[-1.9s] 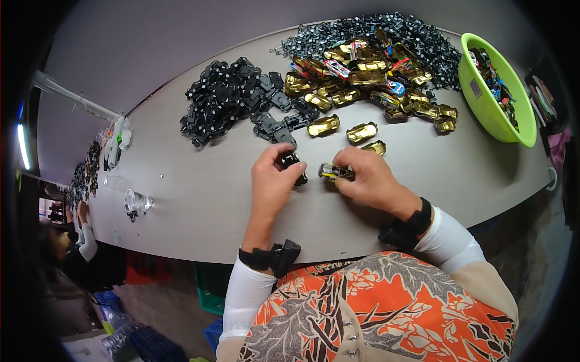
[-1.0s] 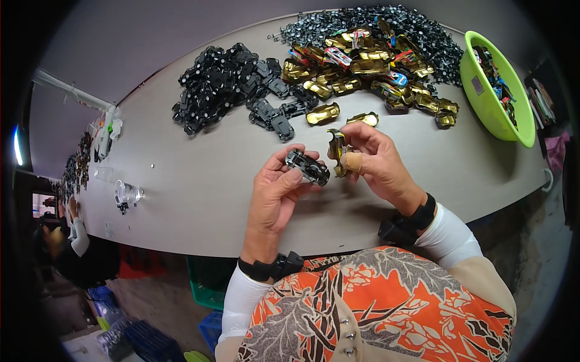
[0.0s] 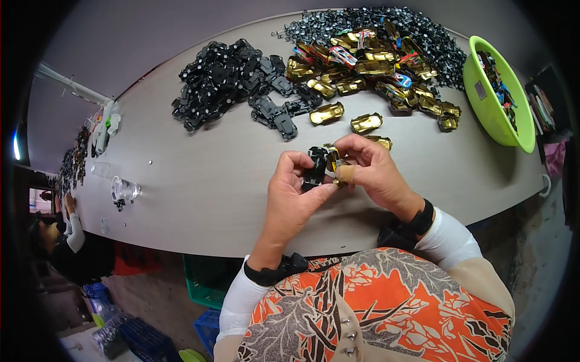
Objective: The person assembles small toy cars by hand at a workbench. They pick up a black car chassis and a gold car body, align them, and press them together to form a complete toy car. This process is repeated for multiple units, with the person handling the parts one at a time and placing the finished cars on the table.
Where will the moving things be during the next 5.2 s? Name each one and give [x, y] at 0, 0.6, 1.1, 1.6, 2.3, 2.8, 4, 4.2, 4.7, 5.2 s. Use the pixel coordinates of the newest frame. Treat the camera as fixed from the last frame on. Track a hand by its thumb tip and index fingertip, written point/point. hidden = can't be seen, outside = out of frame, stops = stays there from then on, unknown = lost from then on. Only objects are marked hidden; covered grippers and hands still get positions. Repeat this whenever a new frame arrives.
black toy car chassis: [314, 168] [319, 175] [311, 170] [312, 172] [321, 176] [323, 176] [326, 182] [320, 187] [318, 197] [316, 191]
gold car body with grey and yellow top: [333, 162] [331, 164] [336, 161] [335, 164] [326, 175] [329, 174] [330, 177] [327, 183] hidden hidden
small metal prying tool: hidden hidden hidden hidden [345, 183] [342, 184] [343, 179] [341, 182] [336, 195] [335, 188]
left hand: [330, 183]/[312, 163] [322, 183]/[316, 153] [316, 181]/[311, 147] [321, 181]/[314, 147] [331, 195]/[325, 155] [331, 183]/[330, 152] [325, 184]/[326, 159] [324, 191]/[326, 167] [333, 209]/[328, 190] [323, 200]/[326, 184]
right hand: [338, 170]/[331, 151] [338, 177]/[332, 153] [340, 177]/[340, 145] [340, 179]/[338, 150] [340, 190]/[325, 168] [340, 191]/[331, 171] [335, 190]/[330, 170] [336, 190]/[336, 177] [342, 196]/[341, 195] [341, 191]/[340, 189]

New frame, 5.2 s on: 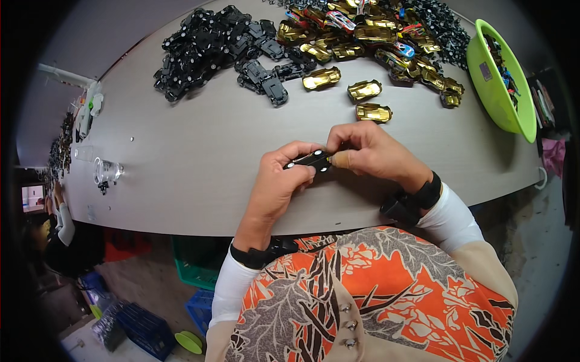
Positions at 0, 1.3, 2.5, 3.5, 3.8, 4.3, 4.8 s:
black toy car chassis: [309, 162] [315, 175] hidden hidden hidden hidden hidden
gold car body with green top: [321, 79] [321, 79] [321, 79] [319, 124] [320, 124] [307, 129] [309, 138]
black toy car chassis: [275, 91] [275, 91] [279, 93] [292, 134] [294, 131] [299, 135] [303, 142]
small metal prying tool: [330, 159] hidden [327, 104] hidden hidden [327, 142] [327, 147]
left hand: [316, 172]/[320, 154] [326, 177]/[327, 170] [272, 84]/[259, 88] [283, 133]/[287, 110] [290, 133]/[289, 108] [306, 144]/[301, 114] [310, 151]/[311, 119]
right hand: [337, 162]/[336, 161] [337, 171]/[336, 168] [325, 107]/[323, 100] [324, 132]/[321, 107] [322, 137]/[324, 108] [321, 147]/[309, 118] [320, 154]/[312, 132]

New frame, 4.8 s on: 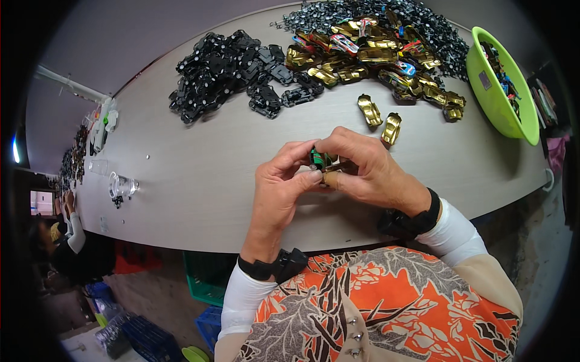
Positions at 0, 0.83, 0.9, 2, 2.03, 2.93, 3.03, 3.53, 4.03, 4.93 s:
gold car body with green top: [318, 159] [316, 172] [319, 168] hidden hidden hidden hidden [232, 275] hidden hidden
black toy car chassis: [313, 163] [311, 176] [311, 177] [314, 183] [310, 183] [313, 203] [308, 207] [223, 278] hidden hidden
gold car body with dark grey top: [369, 110] [369, 110] [369, 110] [369, 110] [369, 110] [369, 110] [369, 110] [368, 107] [327, 167] [335, 148]
small metal prying tool: [335, 167] [329, 162] [330, 163] [328, 178] [328, 178] hidden hidden hidden hidden hidden
left hand: [320, 172]/[320, 141] [318, 191]/[324, 164] [322, 194]/[324, 169] [319, 186]/[320, 177] [316, 185]/[317, 175] [323, 206]/[323, 199] [320, 209]/[320, 203] [232, 283]/[229, 268] [254, 101]/[264, 90] [265, 92]/[277, 84]
right hand: [329, 174]/[321, 154] [338, 159]/[330, 159] [337, 163]/[331, 162] [332, 181]/[328, 177] [332, 181]/[328, 178] [333, 199]/[332, 196] [329, 201]/[328, 197] [370, 106]/[376, 96] [330, 164]/[323, 154] [344, 153]/[339, 143]

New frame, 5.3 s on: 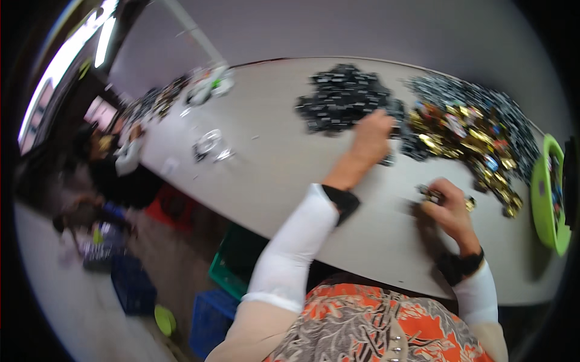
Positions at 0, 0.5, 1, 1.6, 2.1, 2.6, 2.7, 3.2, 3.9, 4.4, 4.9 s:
gold car body with dark grey top: [431, 195] [424, 205] [430, 196] [439, 199] [443, 201] [430, 200] [428, 201] [425, 204] [418, 214] hidden hidden
black toy car chassis: [394, 129] [400, 157] [404, 193] [414, 199] [416, 197] [419, 201] [420, 203] [419, 205] [409, 218] [406, 224] [404, 220]
small metal prying tool: hidden hidden hidden hidden hidden [436, 211] [435, 214] [433, 218] [425, 220] hidden hidden
left hand: [382, 134]/[390, 126] [416, 194]/[416, 191] [399, 190]/[407, 173] [411, 193]/[416, 177] [412, 190]/[417, 176] [419, 205]/[420, 184] [421, 209]/[422, 187] [418, 212]/[424, 194] [411, 224]/[417, 204] [413, 233]/[414, 225] [407, 229]/[411, 220]
right hand: [429, 205]/[431, 195] [424, 214]/[427, 201] [434, 198]/[431, 178] [443, 203]/[445, 181] [446, 208]/[452, 181] [429, 214]/[437, 196] [428, 215]/[434, 196] [424, 219]/[426, 203] [420, 227]/[424, 214] [422, 228]/[422, 226] [422, 224]/[417, 215]

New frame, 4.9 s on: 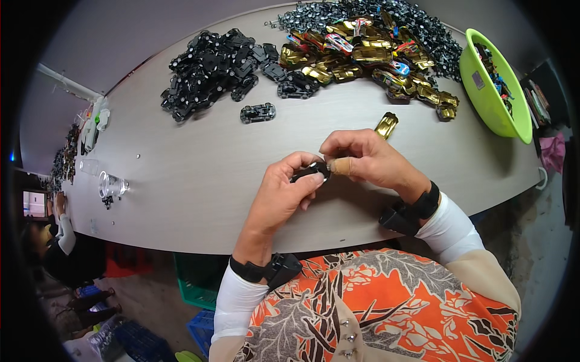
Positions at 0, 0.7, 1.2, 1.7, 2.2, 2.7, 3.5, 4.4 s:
black toy car chassis: [311, 173] [309, 183] [314, 185] [304, 195] hidden hidden hidden hidden
gold car body with red and white top: [386, 126] [386, 126] [386, 126] [386, 126] [379, 135] [349, 144] [336, 142] [359, 166]
left hand: [320, 181]/[321, 168] [317, 179]/[318, 166] [323, 190]/[326, 181] [307, 199]/[310, 189] [214, 279]/[199, 268] [307, 115]/[306, 95] [322, 139]/[323, 130] [341, 153]/[356, 143]
right hand: [335, 168]/[325, 160] [342, 164]/[337, 161] [338, 185]/[332, 180] [327, 193]/[320, 187] [388, 134]/[373, 120] [354, 153]/[345, 130] [391, 114]/[389, 103] [361, 155]/[344, 143]

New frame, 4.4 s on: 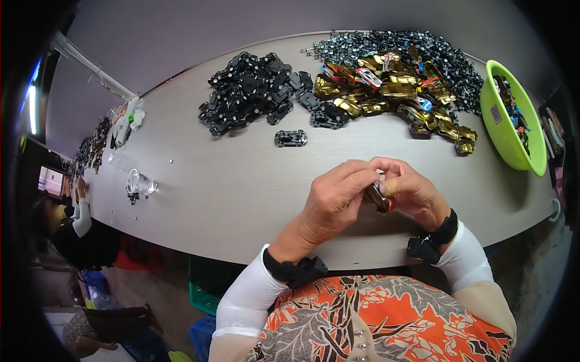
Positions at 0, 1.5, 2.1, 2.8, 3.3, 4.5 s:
gold car body with red and white top: [378, 195] [376, 166] [383, 161] [370, 167] [371, 172] hidden
black toy car chassis: [291, 138] [354, 168] [356, 165] [362, 170] [365, 176] [358, 191]
small metal prying tool: hidden hidden hidden [380, 179] [383, 178] [373, 194]
left hand: [363, 183]/[378, 174] [358, 176]/[357, 146] [359, 172]/[358, 143] [368, 183]/[370, 149] [368, 184]/[371, 151] [368, 204]/[367, 197]
right hand: [381, 185]/[367, 174] [380, 173]/[379, 151] [381, 173]/[383, 153] [373, 185]/[369, 162] [371, 183]/[374, 165] [376, 194]/[373, 192]

